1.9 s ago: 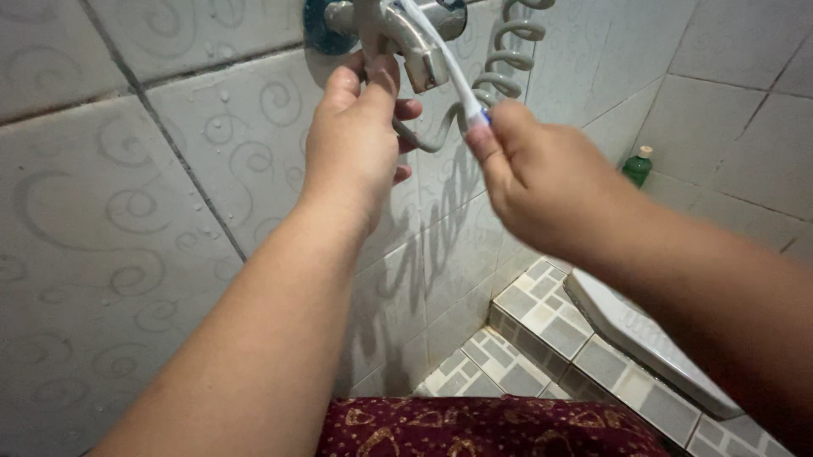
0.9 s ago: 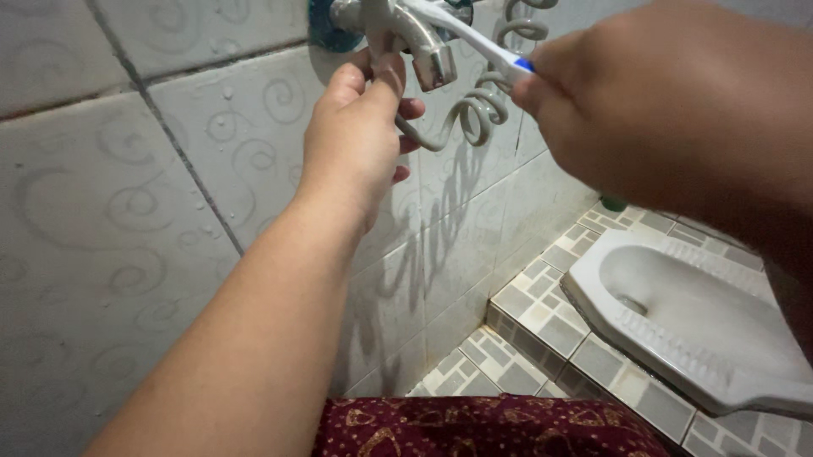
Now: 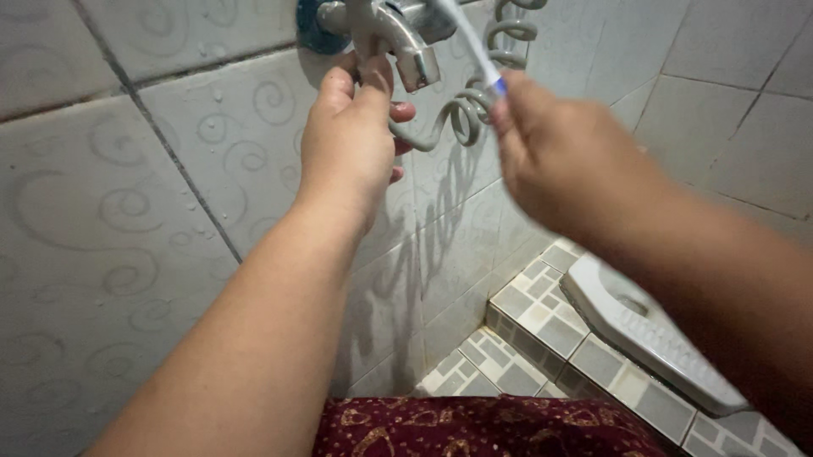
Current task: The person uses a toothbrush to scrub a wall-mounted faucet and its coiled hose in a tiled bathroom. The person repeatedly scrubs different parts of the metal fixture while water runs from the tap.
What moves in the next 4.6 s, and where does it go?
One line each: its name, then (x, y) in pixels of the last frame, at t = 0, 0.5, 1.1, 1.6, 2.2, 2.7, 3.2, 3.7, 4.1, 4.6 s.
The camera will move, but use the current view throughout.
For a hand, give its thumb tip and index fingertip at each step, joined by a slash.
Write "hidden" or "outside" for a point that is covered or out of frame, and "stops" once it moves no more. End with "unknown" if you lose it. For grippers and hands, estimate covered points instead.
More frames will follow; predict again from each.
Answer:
white and blue toothbrush: (495, 85) (458, 112) (471, 93) (476, 34) (484, 36) (476, 63) (535, 19) (490, 38) (462, 28) (448, 33)
left hand: (379, 59)/(388, 70) (381, 44)/(361, 39) (389, 44)/(340, 61) (397, 41)/(395, 33) (401, 64)/(385, 48) (399, 48)/(385, 37) (401, 38)/(392, 36) (403, 42)/(399, 48) (405, 40)/(398, 40) (404, 37)/(395, 37)
right hand: (501, 125)/(502, 108) (460, 143)/(449, 108) (472, 122)/(466, 127) outside/(466, 27) outside/(463, 26) (443, 38)/(450, 39) (527, 30)/(535, 35) (525, 56)/(513, 61) (486, 33)/(490, 47) (477, 50)/(479, 50)

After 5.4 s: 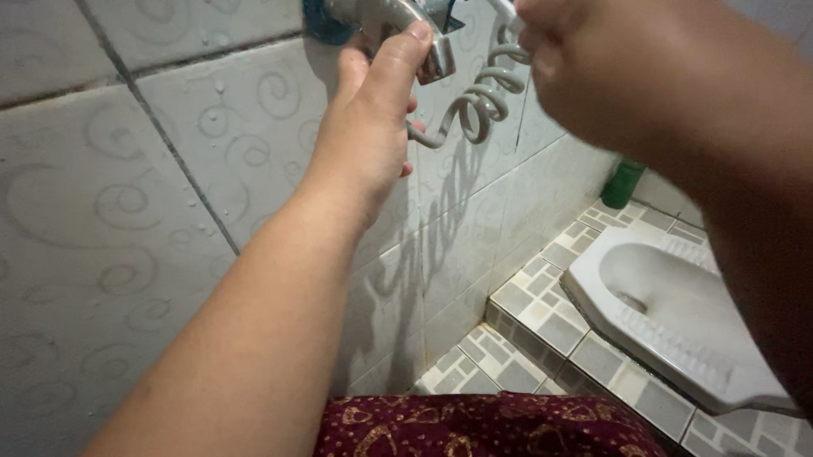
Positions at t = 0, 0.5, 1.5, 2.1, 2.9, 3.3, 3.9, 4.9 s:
white and blue toothbrush: (513, 20) (513, 33) (489, 69) (495, 45) (521, 31) (518, 28) (509, 32) (503, 34)
left hand: (413, 35)/(397, 38) (407, 29)/(391, 37) (399, 19)/(386, 43) (397, 20)/(386, 38) (398, 19)/(383, 44) (396, 26)/(382, 42) (395, 18)/(373, 30) (397, 22)/(384, 53)
right hand: (536, 43)/(529, 55) (533, 69)/(510, 53) (513, 99)/(493, 80) (508, 74)/(475, 36) (531, 63)/(508, 21) (539, 67)/(509, 27) (531, 59)/(501, 18) (524, 74)/(494, 38)

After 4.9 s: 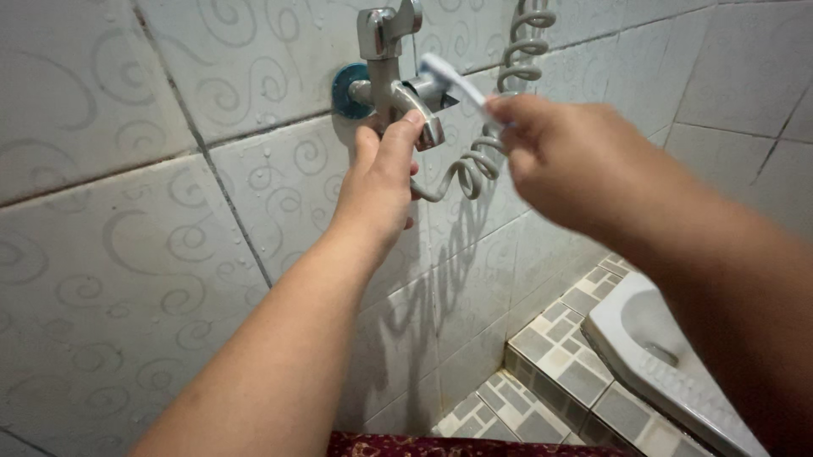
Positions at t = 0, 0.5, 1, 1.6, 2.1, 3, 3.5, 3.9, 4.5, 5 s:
white and blue toothbrush: (497, 122) (496, 123) (507, 116) (498, 124) (468, 122) (450, 110) (460, 101) (501, 100) (515, 142) (493, 123)
right hand: (514, 153)/(491, 123) (511, 150)/(490, 119) (522, 146)/(500, 116) (515, 144)/(497, 118) (488, 139)/(473, 134) (469, 126)/(462, 128) (472, 120)/(475, 118) (513, 117)/(514, 111) (534, 157)/(542, 167) (518, 139)/(534, 151)

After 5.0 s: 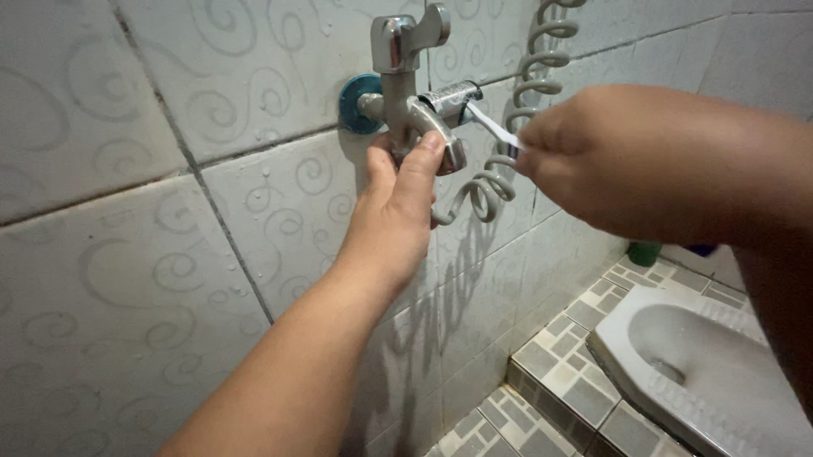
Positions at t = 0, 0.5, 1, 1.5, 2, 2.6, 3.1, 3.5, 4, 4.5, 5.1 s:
white and blue toothbrush: (516, 143) (510, 154) (512, 141) (578, 136) (559, 138) (534, 169) (515, 172) (547, 135) (524, 147) (504, 151) (498, 159)
right hand: (546, 164)/(560, 175) (518, 173)/(535, 187) (507, 149)/(521, 166) (563, 115)/(515, 147) (544, 121)/(525, 172) (556, 180)/(539, 164) (534, 192)/(538, 173) (563, 172)/(555, 138) (522, 168)/(519, 137) (503, 176)/(499, 145) (498, 186)/(481, 166)

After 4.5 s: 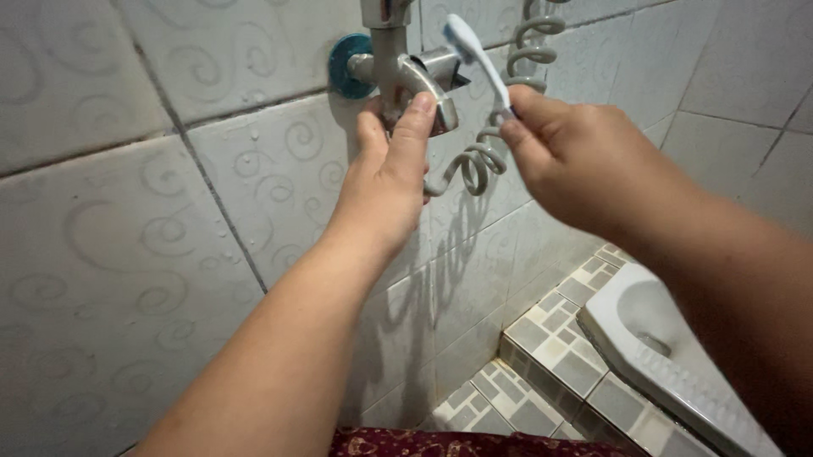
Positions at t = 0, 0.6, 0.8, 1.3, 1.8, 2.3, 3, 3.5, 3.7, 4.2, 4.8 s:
white and blue toothbrush: (507, 112) (500, 120) (479, 163) (464, 169) (470, 149) (480, 130) (480, 130) (491, 124) (510, 111) (466, 98) (525, 118)
left hand: (425, 94)/(395, 93) (423, 99)/(393, 94) (424, 100)/(399, 96) (430, 107)/(398, 99) (425, 104)/(390, 98) (425, 102)/(379, 97) (426, 105)/(379, 99) (429, 108)/(380, 102) (433, 114)/(387, 102) (421, 137)/(394, 104) (361, 100)/(364, 83)
right hand: (505, 137)/(502, 106) (499, 148)/(482, 128) (475, 186)/(458, 153) (463, 192)/(458, 146) (471, 172)/(470, 126) (477, 157)/(469, 115) (483, 150)/(459, 120) (494, 147)/(475, 114) (506, 137)/(488, 108) (453, 118)/(455, 104) (557, 166)/(532, 110)

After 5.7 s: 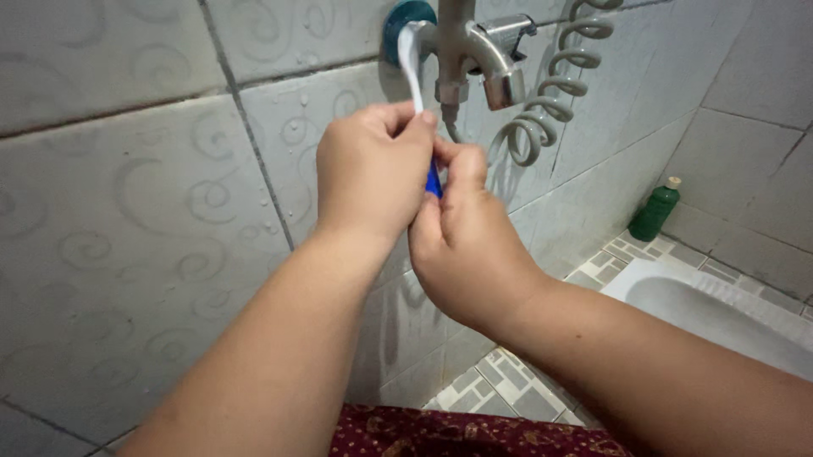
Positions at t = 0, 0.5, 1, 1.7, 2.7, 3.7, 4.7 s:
white and blue toothbrush: (423, 133) (426, 129) (431, 115) (433, 124) (412, 130) (690, 40) hidden
left hand: (425, 116)/(428, 123) (421, 96)/(422, 97) (426, 70)/(425, 84) (433, 103)/(430, 125) (411, 104)/(410, 127) (547, 70)/(527, 70) (474, 47)/outside
right hand: (425, 199)/(437, 149) (429, 187)/(440, 133) (428, 161)/(442, 112) (431, 191)/(445, 139) (415, 189)/(429, 144) (631, 106)/(612, 53) unknown

